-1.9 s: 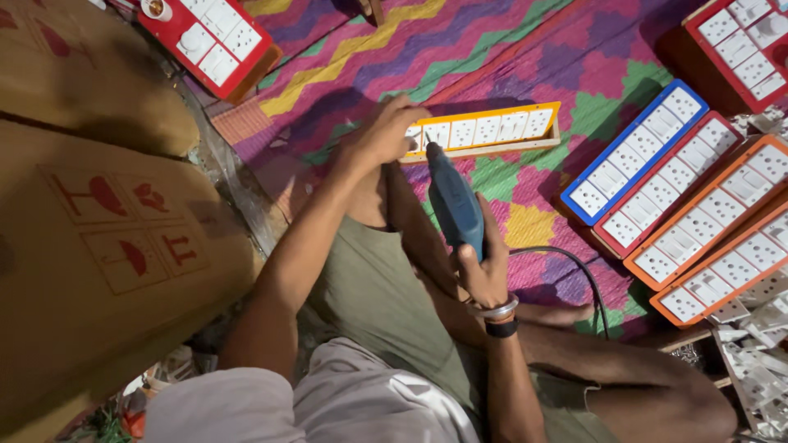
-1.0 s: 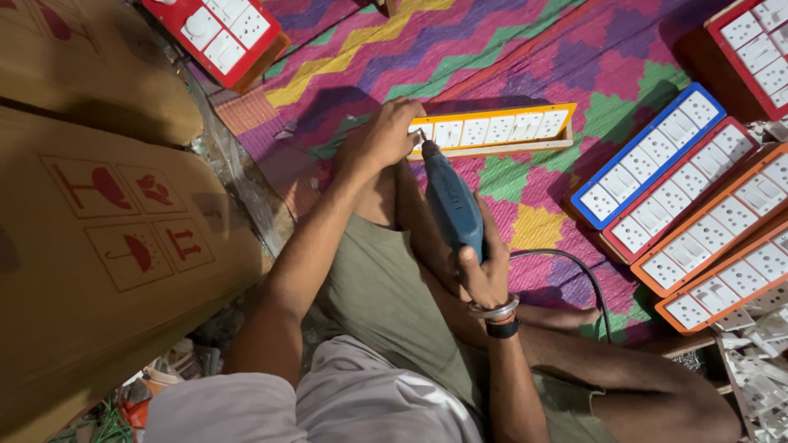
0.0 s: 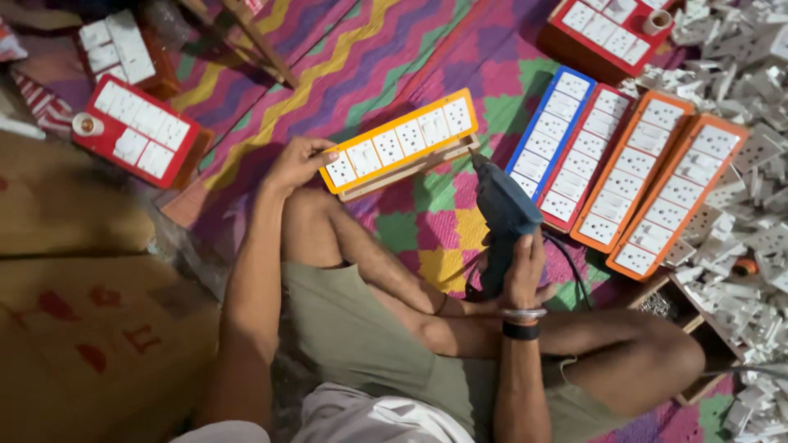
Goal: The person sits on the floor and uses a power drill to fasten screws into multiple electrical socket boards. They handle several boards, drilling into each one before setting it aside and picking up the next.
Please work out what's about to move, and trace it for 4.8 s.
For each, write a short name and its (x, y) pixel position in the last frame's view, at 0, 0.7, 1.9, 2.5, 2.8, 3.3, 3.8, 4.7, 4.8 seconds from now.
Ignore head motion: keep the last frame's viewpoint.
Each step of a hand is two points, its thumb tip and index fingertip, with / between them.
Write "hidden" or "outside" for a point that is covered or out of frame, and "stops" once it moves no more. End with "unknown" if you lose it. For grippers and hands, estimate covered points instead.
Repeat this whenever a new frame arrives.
blue power drill: (505, 212) (497, 210) (462, 139) (462, 139) (462, 139) (462, 139) (474, 183) (492, 253) (491, 256)
yellow socket board: (400, 144) (414, 156) outside outside hidden hidden hidden hidden hidden
blue socket board: (549, 135) (549, 135) (549, 135) (549, 135) (549, 135) (556, 167) (525, 150) (431, 138) (404, 156)
left hand: (335, 159)/(338, 155) (382, 201)/(369, 150) (431, 66)/(400, 42) (448, 77)/(417, 47) (447, 91)/(422, 66) (546, 187)/(532, 137) (556, 172)/(538, 124) (421, 172)/(441, 114) (395, 190)/(407, 132)
right hand: (524, 236)/(513, 217) (481, 236)/(513, 206) outside outside outside (532, 262)/(545, 252) (422, 290)/(432, 266) (445, 285)/(474, 238) (455, 290)/(480, 237)

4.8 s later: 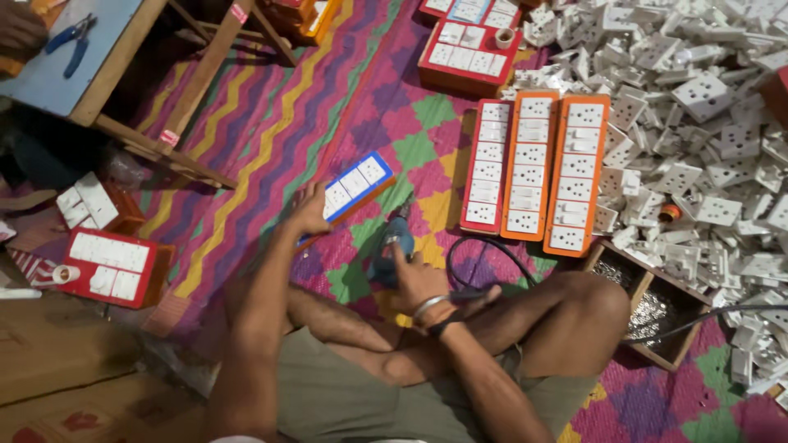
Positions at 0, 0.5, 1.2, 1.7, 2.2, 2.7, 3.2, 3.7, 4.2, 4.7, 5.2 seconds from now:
blue power drill: (393, 247) (417, 198) (401, 193) (406, 207) (404, 208) (403, 208) (393, 214) (384, 213) (373, 219) stops
left hand: (333, 225)/(329, 175) (339, 216)/(325, 177) (349, 183)/(336, 164) (376, 167)/(374, 154) (376, 170)/(374, 157) (374, 171)/(373, 158) (364, 180)/(364, 159) (364, 181)/(361, 166) (356, 185)/(353, 167) (354, 186)/(348, 171) (353, 186)/(348, 172)
right hand: (391, 292)/(398, 239) (434, 215)/(444, 194) (441, 208)/(424, 198) (444, 223)/(414, 218) (445, 225)/(409, 222) (442, 224)/(409, 221) (429, 229)/(412, 216) (418, 228)/(408, 219) (408, 234)/(399, 221) stops

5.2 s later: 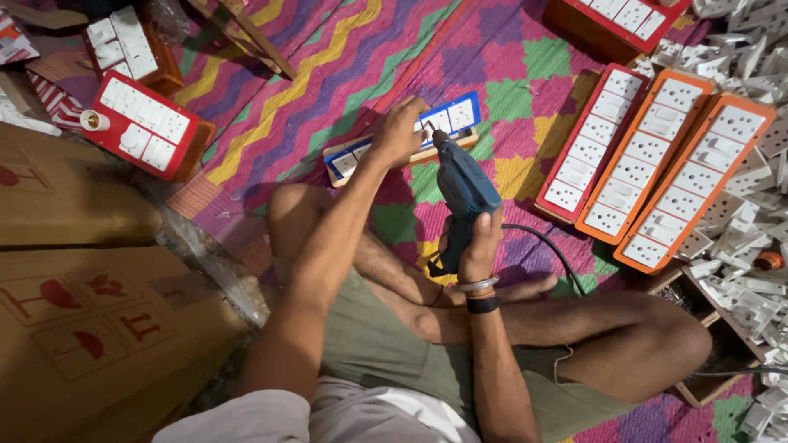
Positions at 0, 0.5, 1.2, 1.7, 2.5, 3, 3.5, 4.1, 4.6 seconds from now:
blue power drill: (467, 191) (446, 197) (441, 188) (428, 189) (412, 189) (399, 193) (392, 192) (388, 197) (377, 199)
left hand: (424, 133)/(424, 114) (403, 140)/(408, 117) (402, 132)/(408, 115) (388, 137)/(390, 115) (373, 143)/(376, 116) (375, 144)/(369, 124) (367, 147)/(364, 124) (362, 148)/(358, 130) (346, 148)/(348, 132)
right hand: (486, 212)/(476, 194) (463, 218)/(459, 194) (454, 211)/(462, 185) (447, 216)/(447, 191) (422, 221)/(436, 183) (411, 226)/(425, 184) (399, 227)/(418, 184) (395, 230)/(413, 189) (386, 236)/(404, 190)

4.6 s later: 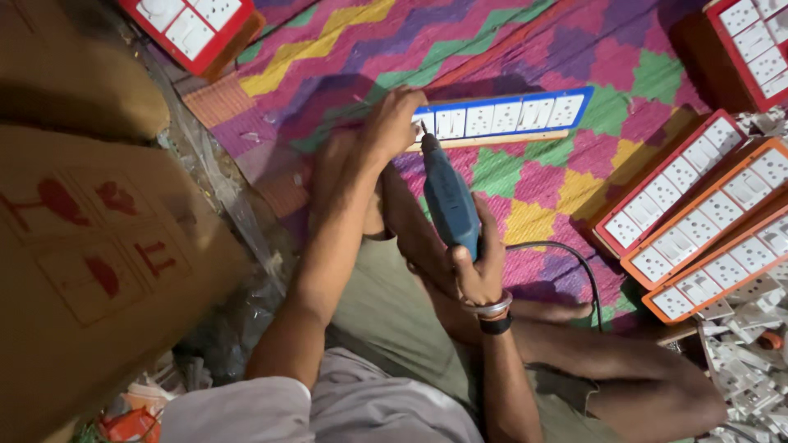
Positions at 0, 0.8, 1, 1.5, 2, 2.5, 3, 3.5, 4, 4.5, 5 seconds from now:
blue power drill: (451, 201) (456, 207) (528, 231) (593, 254) (581, 255) (582, 247) (573, 237) (576, 241) (570, 235) (568, 235) (565, 230)
blue socket board: (492, 119) (493, 129) (484, 128) (509, 103) (455, 128) (456, 137) (462, 138) (465, 140) (465, 137) (464, 141) (469, 132)
left hand: (413, 121)/(424, 105) (420, 133)/(426, 115) (480, 125)/(485, 91) (563, 53)/(588, 36) (381, 134)/(386, 101) (510, 138)/(515, 114) (518, 142)/(534, 123) (519, 144)/(535, 123) (521, 143)/(538, 122) (510, 150)/(534, 120) (508, 136)/(519, 117)
right hand: (456, 248)/(478, 198) (466, 248)/(484, 203) (540, 269)/(544, 228) (609, 271)/(596, 250) (592, 271)/(584, 247) (598, 283)/(575, 245) (599, 276)/(552, 237) (607, 274)/(558, 234) (601, 270)/(550, 232) (599, 271)/(548, 234) (596, 266)/(544, 233)

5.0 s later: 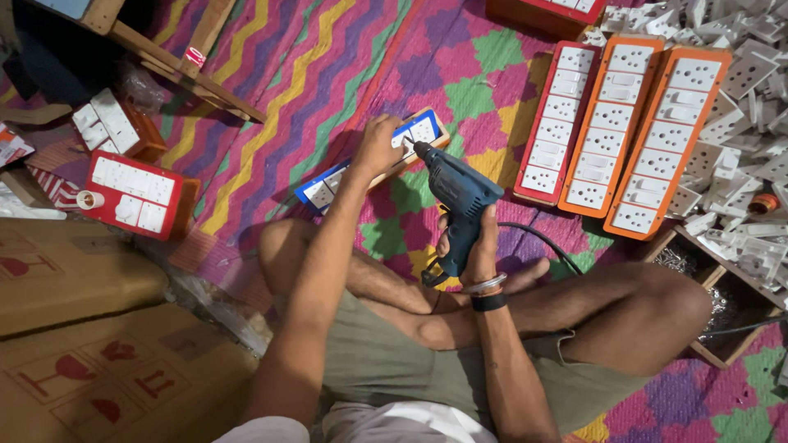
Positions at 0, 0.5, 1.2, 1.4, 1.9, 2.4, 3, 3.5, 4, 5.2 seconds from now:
blue power drill: (459, 193) (450, 192) (443, 197) (445, 194) (449, 193) (506, 187) (489, 192) (432, 206) (436, 201) (412, 204)
left hand: (402, 146)/(401, 128) (396, 152)/(399, 133) (388, 151)/(392, 135) (391, 153)/(391, 133) (385, 151)/(385, 127) (387, 159)/(363, 122) (388, 159)/(369, 130) (379, 149)/(373, 136) (375, 153)/(371, 142) (356, 158)/(355, 148)
right hand: (496, 208)/(451, 205) (483, 208)/(445, 212) (478, 212)/(437, 206) (478, 211)/(439, 209) (474, 211)/(444, 209) (523, 194)/(491, 191) (468, 210)/(482, 196) (422, 245)/(437, 214) (427, 240)/(437, 220) (408, 245)/(417, 216)

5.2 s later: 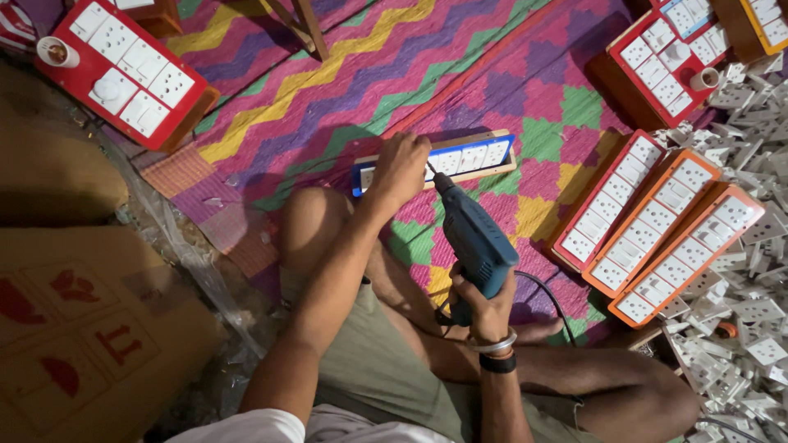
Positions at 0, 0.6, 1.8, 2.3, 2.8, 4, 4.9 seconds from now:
blue power drill: (477, 242) (471, 244) (460, 242) (453, 246) (442, 244) (548, 302) (548, 252)
blue socket board: (433, 164) (434, 164) (447, 162) (440, 163) (441, 163) (454, 183) (472, 151)
left hand: (417, 162)/(421, 152) (401, 169)/(410, 152) (400, 170)/(403, 153) (380, 165)/(391, 153) (378, 169)/(383, 157) (413, 216)/(417, 163) (445, 196)/(429, 150)
right hand: (457, 280)/(474, 255) (454, 287)/(471, 255) (444, 286)/(475, 230) (440, 292)/(467, 237) (431, 284)/(462, 229) (535, 322)/(528, 303) (506, 277)/(539, 275)

